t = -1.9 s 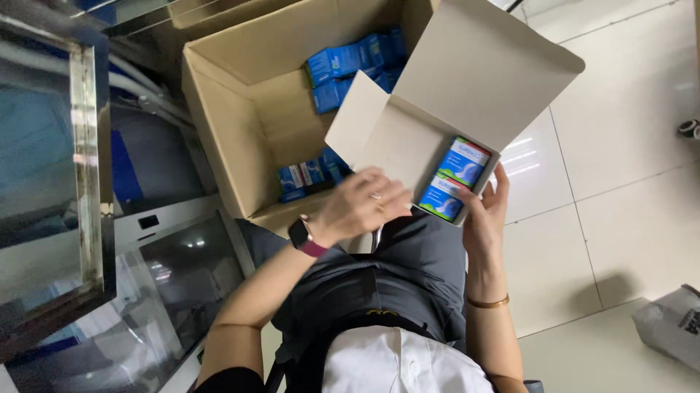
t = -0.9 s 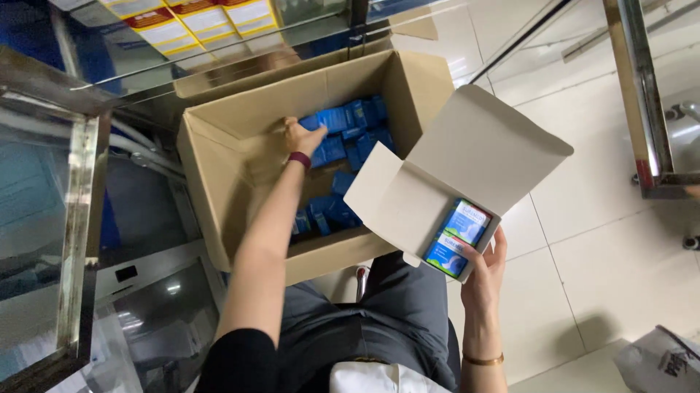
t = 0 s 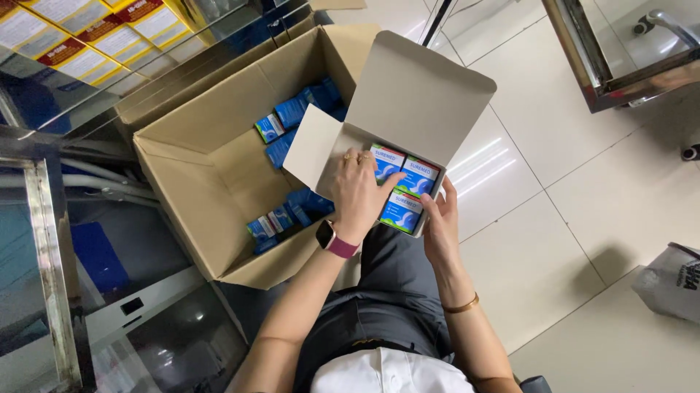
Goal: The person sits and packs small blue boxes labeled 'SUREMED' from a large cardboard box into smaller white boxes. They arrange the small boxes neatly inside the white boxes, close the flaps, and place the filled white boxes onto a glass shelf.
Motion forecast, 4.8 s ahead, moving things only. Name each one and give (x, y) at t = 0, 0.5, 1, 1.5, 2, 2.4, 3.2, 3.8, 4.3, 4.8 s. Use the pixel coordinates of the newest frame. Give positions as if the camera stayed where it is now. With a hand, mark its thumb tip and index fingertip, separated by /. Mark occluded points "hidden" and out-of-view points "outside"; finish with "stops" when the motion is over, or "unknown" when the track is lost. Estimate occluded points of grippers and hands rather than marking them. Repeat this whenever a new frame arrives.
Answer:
white carton with hinged lid: (392, 147) (396, 148) (403, 152) (406, 148) (400, 154) (393, 152) (396, 151) (395, 148) (394, 153) (392, 155)
small blue SUREMED box: hidden hidden hidden (259, 156) (352, 186) (356, 198) (375, 203) (376, 202) (372, 206) (368, 207)
small blue SUREMED box: hidden hidden hidden hidden hidden hidden hidden hidden (220, 133) (337, 169)
left hand: (402, 174)/(372, 169) (249, 131)/(233, 125) (285, 162)/(279, 136) (272, 168)/(234, 131) (360, 188)/(353, 161) (370, 193)/(366, 177) (301, 157)/(296, 147) (278, 230)/(277, 219) (226, 148)/(208, 129) (337, 184)/(330, 170)

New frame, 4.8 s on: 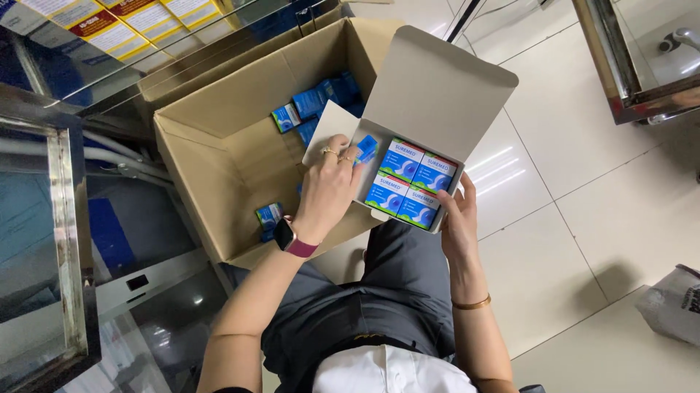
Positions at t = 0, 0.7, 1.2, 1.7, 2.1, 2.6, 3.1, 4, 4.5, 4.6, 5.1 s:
small blue SUREMED box: (361, 151) (369, 154) (375, 156) (376, 144) (372, 142) (371, 141) (378, 144) (368, 138) stops
small blue SUREMED box: hidden hidden hidden hidden hidden hidden (264, 151) (379, 179) (358, 182) stops
left hand: (359, 166)/(353, 151) (399, 182)/(422, 154) (367, 155)/(384, 138) (367, 151)/(372, 132) (298, 158)/(297, 153) (307, 186)/(303, 176) (260, 173)/(252, 167) (389, 197)/(390, 161) (355, 193)/(377, 162) (354, 195)/(372, 167) (349, 192)/(369, 170)

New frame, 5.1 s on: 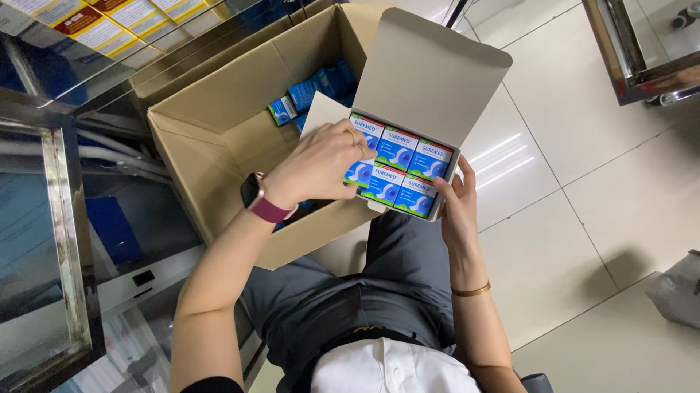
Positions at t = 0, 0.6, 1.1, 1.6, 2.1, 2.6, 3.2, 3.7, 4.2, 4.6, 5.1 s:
small blue SUREMED box: (268, 211) (268, 211) (268, 211) (268, 211) (268, 211) (265, 192) (420, 167) (432, 163) stops
left hand: (346, 183)/(365, 160) (348, 182)/(363, 164) (317, 166)/(288, 145) (343, 172)/(335, 157) (278, 192)/(274, 180) (259, 173)/(258, 176) (412, 161)/(402, 141) (425, 179)/(419, 154) (324, 158)/(311, 156) (339, 176)/(332, 156) (308, 167)/(299, 164)

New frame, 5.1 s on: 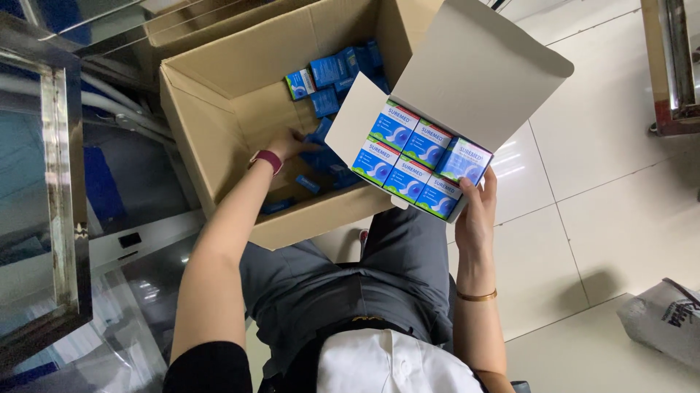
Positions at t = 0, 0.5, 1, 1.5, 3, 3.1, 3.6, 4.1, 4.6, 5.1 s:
small blue SUREMED box: (317, 133) (261, 85) (412, 158) (434, 202) (440, 203) (441, 203) (438, 202) (441, 201) (442, 204) (446, 205)
small blue SUREMED box: hidden hidden hidden hidden hidden hidden hidden (394, 150) (435, 148) (433, 151)
left hand: (315, 148)/(305, 144) (265, 98)/(252, 97) (409, 166)/(394, 142) (444, 199)/(441, 182) (288, 84)/(282, 82) (314, 112)/(309, 109) (321, 137)/(307, 112) (386, 175)/(380, 127) (418, 160)/(423, 133) (325, 120)/(324, 105)

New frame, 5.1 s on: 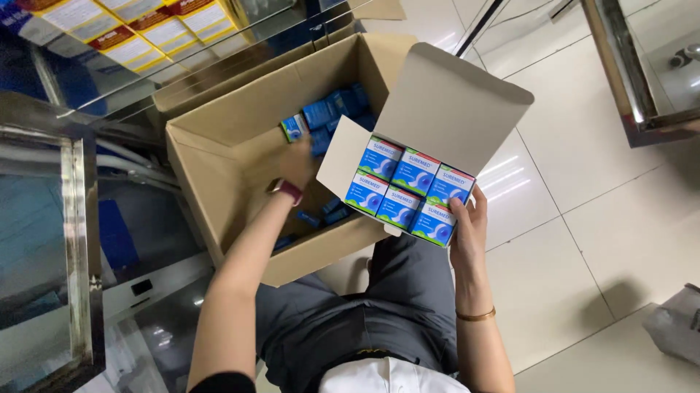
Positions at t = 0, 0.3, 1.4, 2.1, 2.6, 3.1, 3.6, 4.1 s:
small blue SUREMED box: hidden hidden hidden hidden hidden (282, 161) (383, 211) (393, 197)
left hand: (314, 152)/(312, 138) (319, 151)/(309, 142) (388, 226)/(395, 197) (385, 221)/(382, 205) (305, 203)/(299, 185) (277, 170)/(273, 160) (363, 222)/(373, 208) (423, 206)/(377, 167)

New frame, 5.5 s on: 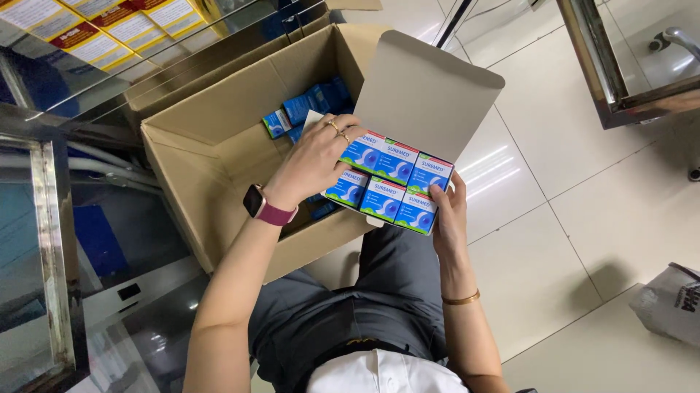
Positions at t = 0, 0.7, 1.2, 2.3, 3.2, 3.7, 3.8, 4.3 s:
white carton with hinged lid: (404, 145) (410, 142) (407, 143) (401, 145) (409, 144) (403, 142) (403, 144) (394, 176)
left hand: (346, 160)/(364, 132) (260, 104)/(257, 106) (306, 185)/(307, 170) (377, 225)/(386, 195) (309, 170)/(290, 142) (350, 179)/(338, 150) (351, 179)/(339, 150) (336, 193)/(327, 191)
right hand: (435, 187)/(448, 170) (440, 186)/(447, 168) (439, 188)/(449, 169) (434, 187)/(445, 168) (441, 186)/(454, 169) (488, 197)/(469, 181) (474, 190)/(461, 174) (431, 170)/(426, 155)

